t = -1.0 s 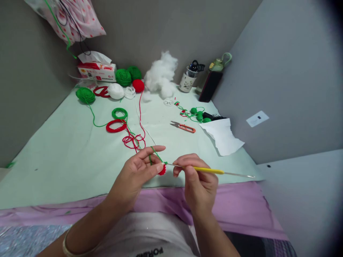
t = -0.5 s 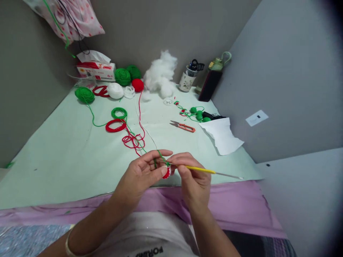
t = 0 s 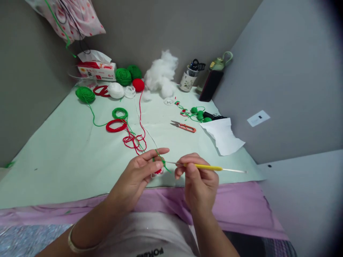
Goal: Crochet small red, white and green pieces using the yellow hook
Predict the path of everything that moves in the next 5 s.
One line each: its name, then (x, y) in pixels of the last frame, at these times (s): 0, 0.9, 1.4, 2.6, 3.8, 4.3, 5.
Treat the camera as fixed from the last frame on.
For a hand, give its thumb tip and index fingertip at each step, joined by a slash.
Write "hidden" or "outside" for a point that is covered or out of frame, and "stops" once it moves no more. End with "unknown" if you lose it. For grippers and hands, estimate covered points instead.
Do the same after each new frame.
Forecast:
yellow crochet hook: (208, 167) (198, 161) (201, 159) (187, 212) (200, 164) (202, 158) (192, 195)
small red, white and green crochet piece: (160, 169) (167, 173) (167, 171) (164, 169) (167, 166) (165, 168) (162, 169)
loose coil of green yarn: (120, 114) (120, 114) (120, 114) (120, 114) (125, 119) (124, 120) (126, 122)
left hand: (168, 162)/(169, 150) (173, 170)/(173, 156) (168, 165)/(170, 154) (168, 166)/(165, 149) (169, 164)/(169, 153) (167, 163)/(168, 154) (167, 162)/(167, 149)
right hand: (184, 162)/(178, 162) (184, 161)/(178, 164) (188, 157)/(179, 162) (168, 179)/(160, 173) (180, 160)/(174, 160) (189, 157)/(180, 162) (171, 174)/(164, 169)

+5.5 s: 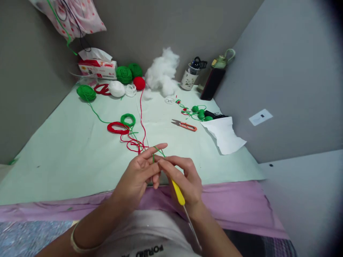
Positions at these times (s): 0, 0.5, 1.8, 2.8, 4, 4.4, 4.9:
yellow crochet hook: (180, 196) (200, 158) (201, 167) (209, 162) (208, 166) (198, 155) (201, 158)
loose coil of green yarn: (128, 121) (130, 121) (133, 124) stops
right hand: (169, 169)/(163, 161) (182, 156)/(174, 157) (177, 161)/(169, 159) (188, 161)/(177, 161) (182, 162)/(174, 159) (184, 154)/(174, 156) (183, 154)/(175, 155)

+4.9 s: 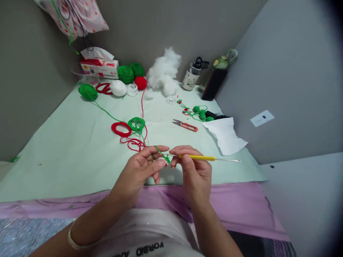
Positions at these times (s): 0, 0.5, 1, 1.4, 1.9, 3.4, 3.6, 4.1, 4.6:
yellow crochet hook: (202, 158) (208, 158) (207, 159) (204, 156) (202, 157) (205, 184) (201, 163) (207, 162) (203, 155)
left hand: (170, 158)/(169, 148) (170, 159)/(168, 150) (170, 160)/(168, 150) (169, 162)/(168, 150) (171, 162)/(168, 148) (169, 160)/(162, 142) (169, 159)/(162, 140) (170, 157)/(166, 144) (167, 159)/(167, 146)
right hand: (184, 154)/(176, 155) (191, 155)/(182, 158) (190, 155)/(181, 159) (189, 154)/(181, 159) (190, 154)/(180, 159) (177, 170)/(169, 164) (183, 159)/(174, 159) (185, 159)/(178, 158) (190, 154)/(180, 157)

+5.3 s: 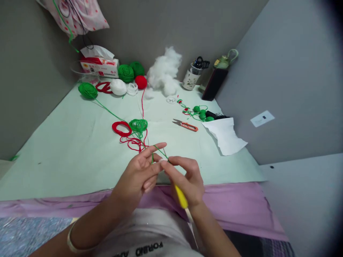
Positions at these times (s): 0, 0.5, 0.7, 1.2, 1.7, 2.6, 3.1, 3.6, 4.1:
yellow crochet hook: (182, 199) (182, 190) (210, 165) (205, 158) (196, 189) (203, 164) (205, 158) (178, 197) (191, 180)
left hand: (170, 162)/(166, 143) (168, 158)/(168, 145) (164, 154)/(165, 146) (165, 159)/(165, 148) (166, 162)/(164, 148) (167, 156)/(166, 146) (163, 157)/(165, 147) (167, 159)/(165, 144) (168, 158)/(166, 144)
right hand: (171, 169)/(165, 163) (170, 168)/(162, 160) (184, 160)/(177, 158) (188, 157)/(177, 158) (172, 172)/(163, 164) (182, 159)/(174, 158) (189, 157)/(178, 157) (168, 171)/(159, 163) (170, 165)/(162, 158)

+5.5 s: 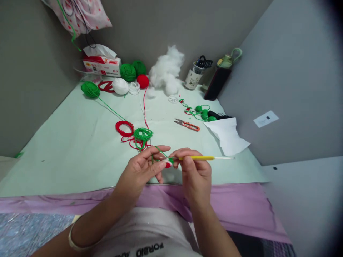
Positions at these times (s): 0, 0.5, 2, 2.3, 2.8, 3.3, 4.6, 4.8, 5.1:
yellow crochet hook: (200, 158) (208, 163) (201, 159) (204, 156) (208, 161) (211, 166) (205, 179) (207, 177) (207, 176)
left hand: (170, 161)/(170, 149) (166, 159)/(165, 148) (169, 156)/(169, 144) (170, 159)/(170, 148) (169, 158)/(168, 149) (167, 157)/(166, 157) (166, 156)/(164, 150) stops
right hand: (183, 155)/(174, 157) (188, 160)/(177, 160) (184, 155)/(177, 155) (192, 153)/(183, 155) (190, 157)/(182, 157) (192, 159)/(183, 159) (184, 169)/(177, 165) stops

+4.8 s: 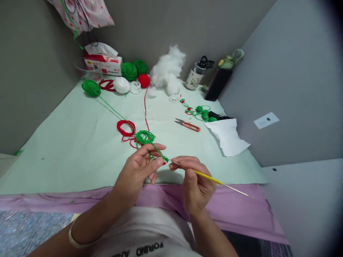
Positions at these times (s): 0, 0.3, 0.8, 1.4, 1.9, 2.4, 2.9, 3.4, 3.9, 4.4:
yellow crochet hook: (208, 178) (208, 177) (191, 187) (202, 162) (200, 156) (182, 199) (199, 170) (197, 163) (206, 171) (201, 165)
loose coil of green yarn: (145, 138) (145, 138) (145, 138) (146, 141) (145, 140) (145, 140) (147, 141) (147, 141) (146, 141) (145, 146)
left hand: (167, 157)/(165, 149) (167, 159)/(166, 149) (172, 166)/(163, 138) (170, 158)/(168, 143) (168, 157)/(167, 145) (170, 161)/(165, 142) (170, 158)/(169, 145) (169, 156)/(168, 144) (166, 160)/(165, 148) (167, 158)/(167, 143)
right hand: (186, 168)/(179, 165) (186, 167)/(178, 165) (172, 168)/(165, 162) (183, 158)/(176, 156) (188, 154)/(180, 156) (167, 172)/(159, 168) (173, 163)/(166, 157) (179, 157)/(172, 156) (181, 165)/(171, 161) (182, 159)/(172, 159)

